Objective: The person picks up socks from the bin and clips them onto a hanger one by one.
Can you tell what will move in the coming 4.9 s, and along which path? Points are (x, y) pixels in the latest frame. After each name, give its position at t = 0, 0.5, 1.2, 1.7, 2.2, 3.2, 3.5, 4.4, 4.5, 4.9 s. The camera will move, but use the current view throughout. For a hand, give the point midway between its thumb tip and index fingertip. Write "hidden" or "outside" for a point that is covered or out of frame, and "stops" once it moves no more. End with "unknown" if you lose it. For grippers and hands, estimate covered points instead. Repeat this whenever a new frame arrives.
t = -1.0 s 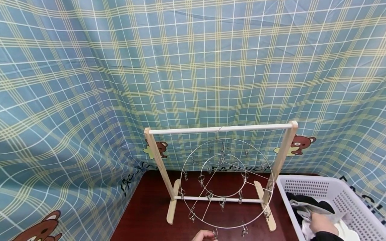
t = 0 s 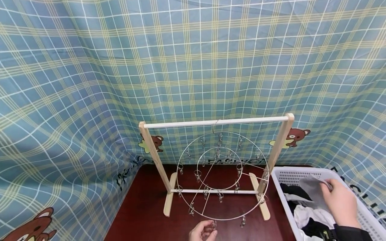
gray sock: (314, 190) (291, 207) (253, 226) (222, 236) (220, 237) (217, 240) (217, 239) (200, 236) stops
left hand: (216, 228) (214, 228) (215, 229) (217, 231) (216, 231) (216, 229) (214, 226) (193, 219) (192, 218) (192, 215)
right hand: (325, 186) (300, 192) (258, 221) (222, 233) (219, 233) (217, 232) (220, 233) (242, 216) stops

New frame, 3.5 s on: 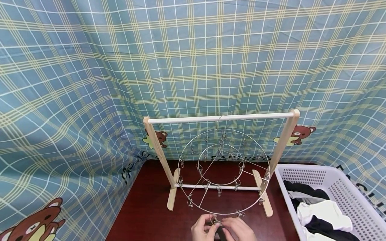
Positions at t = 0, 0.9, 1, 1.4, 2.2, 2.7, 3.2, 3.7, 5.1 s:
gray sock: (220, 234) (203, 231) (203, 230) (202, 228) (191, 210) stops
left hand: (217, 221) (197, 213) (195, 213) (195, 210) (209, 214) (214, 217) stops
right hand: (223, 228) (245, 212) (245, 212) (243, 212) (236, 212) (234, 213) (235, 210) (257, 202) (299, 177)

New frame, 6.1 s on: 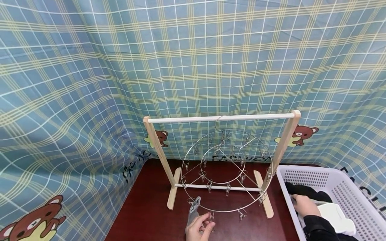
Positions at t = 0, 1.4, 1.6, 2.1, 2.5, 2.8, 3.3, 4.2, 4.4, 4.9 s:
gray sock: (308, 199) (303, 186) (304, 184) (286, 191) (274, 215) (266, 224) (241, 225) (220, 232) stops
right hand: (292, 202) (313, 179) (315, 174) (303, 178) (287, 204) (278, 215) (247, 220) (222, 226) (220, 225) (220, 224)

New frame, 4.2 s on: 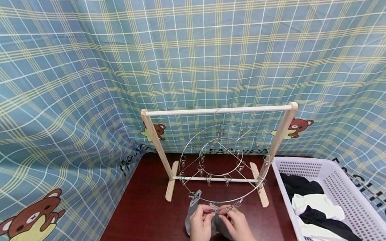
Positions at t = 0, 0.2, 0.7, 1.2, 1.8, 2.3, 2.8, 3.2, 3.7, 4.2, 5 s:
gray sock: (220, 224) (219, 225) (219, 225) (218, 226) (217, 222) (212, 216) (206, 218) (200, 214) (197, 215) (196, 216) (190, 194)
left hand: (213, 213) (213, 213) (212, 213) (212, 212) (211, 210) (206, 207) (198, 206) (191, 203) (189, 202) (189, 204) (208, 203)
right hand: (220, 218) (218, 217) (218, 215) (218, 216) (217, 212) (220, 226) (244, 195) (249, 189) (246, 194) (238, 197) (227, 197)

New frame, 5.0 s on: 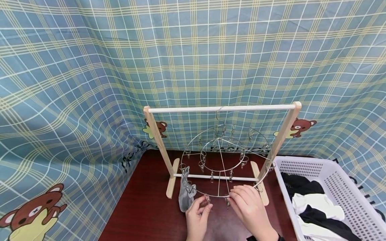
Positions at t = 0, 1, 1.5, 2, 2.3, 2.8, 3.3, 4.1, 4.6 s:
black sock: (303, 189) (303, 189) (303, 189) (303, 189) (303, 189) (305, 187) (300, 186) (287, 182) (256, 175)
right hand: (229, 197) (263, 183) (302, 167) (294, 175) (289, 187) (288, 196) unknown

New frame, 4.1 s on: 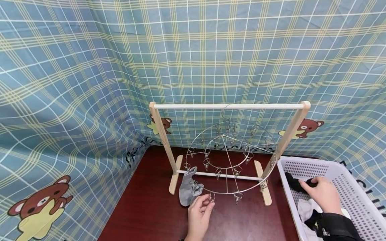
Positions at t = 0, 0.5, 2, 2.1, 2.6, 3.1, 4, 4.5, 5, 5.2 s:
black sock: (308, 184) (288, 178) (242, 214) (238, 216) (225, 221) (220, 221) (220, 219) (222, 216) (214, 211) (212, 210)
right hand: (308, 184) (310, 179) (243, 205) (239, 207) (221, 213) (220, 212) (219, 210) (220, 209) (227, 216) (231, 213)

